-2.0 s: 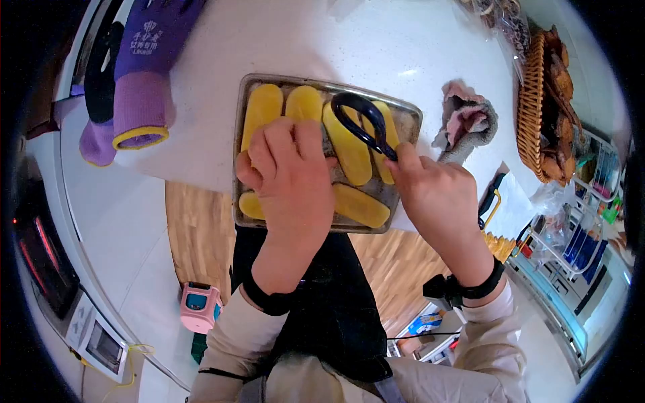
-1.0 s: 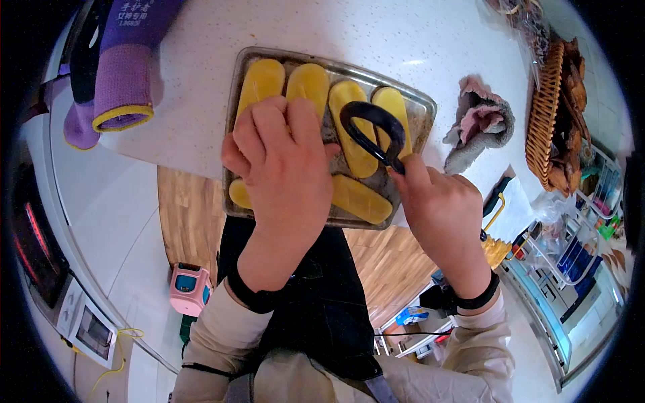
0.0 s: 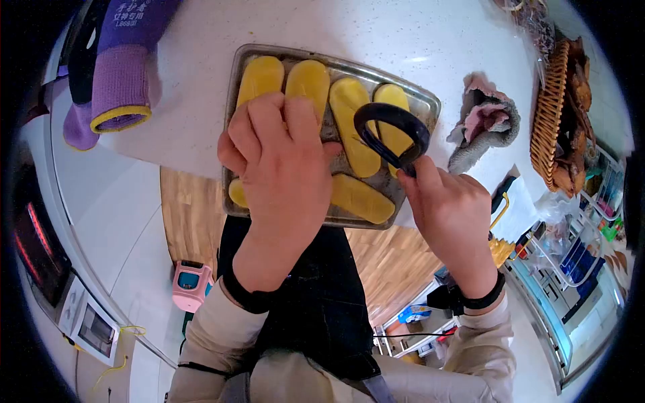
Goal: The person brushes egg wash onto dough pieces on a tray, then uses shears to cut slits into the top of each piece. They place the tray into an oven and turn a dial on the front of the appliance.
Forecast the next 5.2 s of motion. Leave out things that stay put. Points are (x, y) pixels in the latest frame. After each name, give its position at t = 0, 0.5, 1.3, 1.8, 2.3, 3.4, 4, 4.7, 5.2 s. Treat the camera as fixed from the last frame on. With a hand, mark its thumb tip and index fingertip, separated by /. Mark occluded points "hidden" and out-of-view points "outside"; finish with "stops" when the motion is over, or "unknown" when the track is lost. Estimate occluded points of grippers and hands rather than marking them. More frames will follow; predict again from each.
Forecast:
black-handled shears: (403, 169) (401, 167) (439, 145) (435, 137) (432, 140) (443, 156) (459, 188) (433, 182) (442, 194)
left hand: (326, 142)/(311, 108) (323, 140)/(303, 114) (374, 160)/(364, 119) (377, 160)/(374, 123) (379, 164)/(374, 124) (380, 177)/(392, 144) stops
right hand: (402, 179)/(423, 180) (400, 178)/(423, 179) (437, 152)/(456, 158) (433, 148)/(455, 152) (431, 150)/(451, 152) (443, 162)/(462, 169) (457, 193)/(475, 197) (435, 190)/(452, 197) (441, 200)/(457, 205)

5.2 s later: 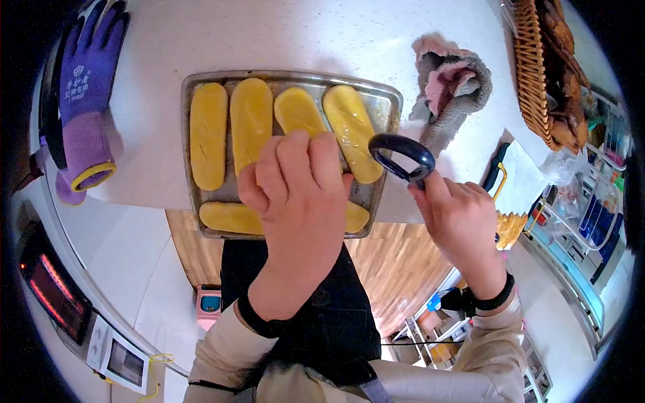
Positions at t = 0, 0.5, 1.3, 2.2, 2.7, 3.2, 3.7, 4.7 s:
black-handled shears: (415, 181) (467, 207) (476, 173) (471, 181) stops
pink and grey cloth: (450, 87) (450, 87) (437, 97) (313, 363) (437, 281) (486, 143) (471, 137) (471, 137)
metal baking tray with dough pieces: (288, 155) (288, 155) (288, 155) (288, 155) (288, 155) (288, 155) (289, 152) (301, 163)
left hand: (336, 179)/(329, 143) (356, 187)/(337, 137) (446, 74)/(461, 57) (326, 384)/(351, 373) (243, 300)/(252, 273) (181, 244)/(187, 222) (197, 230)/(203, 213) (131, 260)/(136, 243)
right hand: (415, 189)/(434, 191) (454, 210)/(466, 212) (480, 179)/(472, 180) (335, 397)/(328, 357) (450, 303)/(451, 291) (514, 192)/(540, 166) (378, 221)/(363, 216) (335, 233)/(330, 216)

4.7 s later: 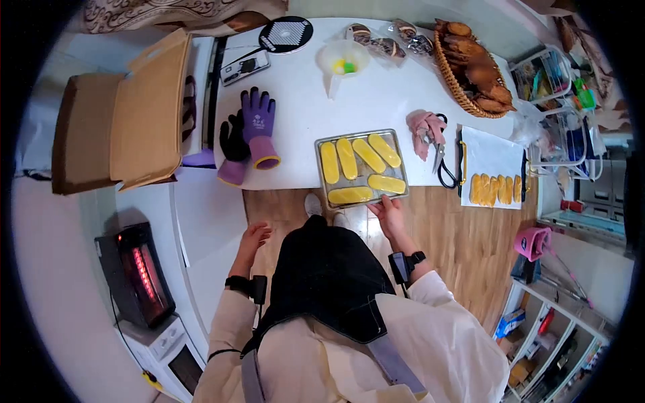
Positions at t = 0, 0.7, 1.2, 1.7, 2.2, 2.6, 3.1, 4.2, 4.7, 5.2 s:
metal baking tray with dough pieces: (362, 168) (360, 188) (263, 226) (199, 246) (160, 275) (161, 280) (151, 276) (143, 272) stops
glass oven door with black handle: (148, 280) (148, 280) (142, 288) (163, 286) (170, 304) (170, 304) (170, 304) (172, 271) (141, 269) (141, 269)
left hand: (264, 225)/(266, 221) (172, 291)/(173, 286) (136, 291)/(134, 283) (178, 279)/(180, 266) (238, 320)/(241, 313) (287, 348)/(288, 347) (274, 355)/(274, 350) (199, 316)/(189, 293) (186, 320)/(194, 305) (195, 290)/(195, 288)
right hand: (384, 193)/(380, 188) (404, 218)/(402, 218) (310, 253)/(307, 245) (232, 259)/(233, 257) (169, 259)/(170, 260) (167, 270)/(169, 266) (153, 266)/(156, 262) (212, 217)/(209, 220) (151, 226)/(148, 214) (135, 239)/(131, 226)

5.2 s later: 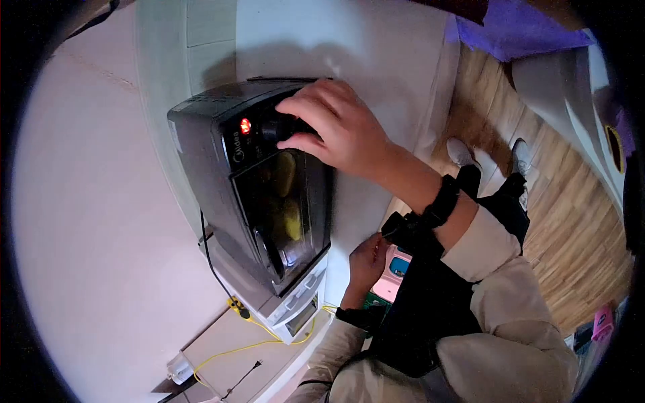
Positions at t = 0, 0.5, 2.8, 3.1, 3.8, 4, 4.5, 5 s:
black oven timer dial: (314, 119) (320, 121) hidden (339, 107) (330, 106) (327, 105) (325, 107) hidden
right hand: (289, 141)/(283, 104) (311, 134)/(313, 109) (303, 127)/(306, 113) (339, 121)/(353, 97) (319, 113)/(343, 107) (316, 112)/(340, 107) (354, 125)/(364, 117) (547, 315)/(544, 305)

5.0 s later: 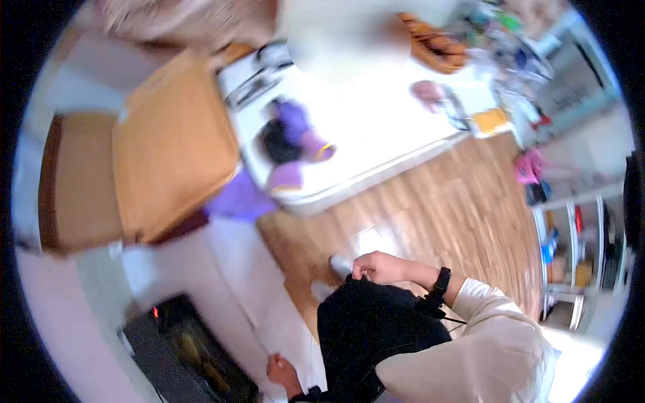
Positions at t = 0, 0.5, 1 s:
left hand: (278, 356)/(277, 353) (329, 279)/(333, 276) (434, 231)/(432, 227)

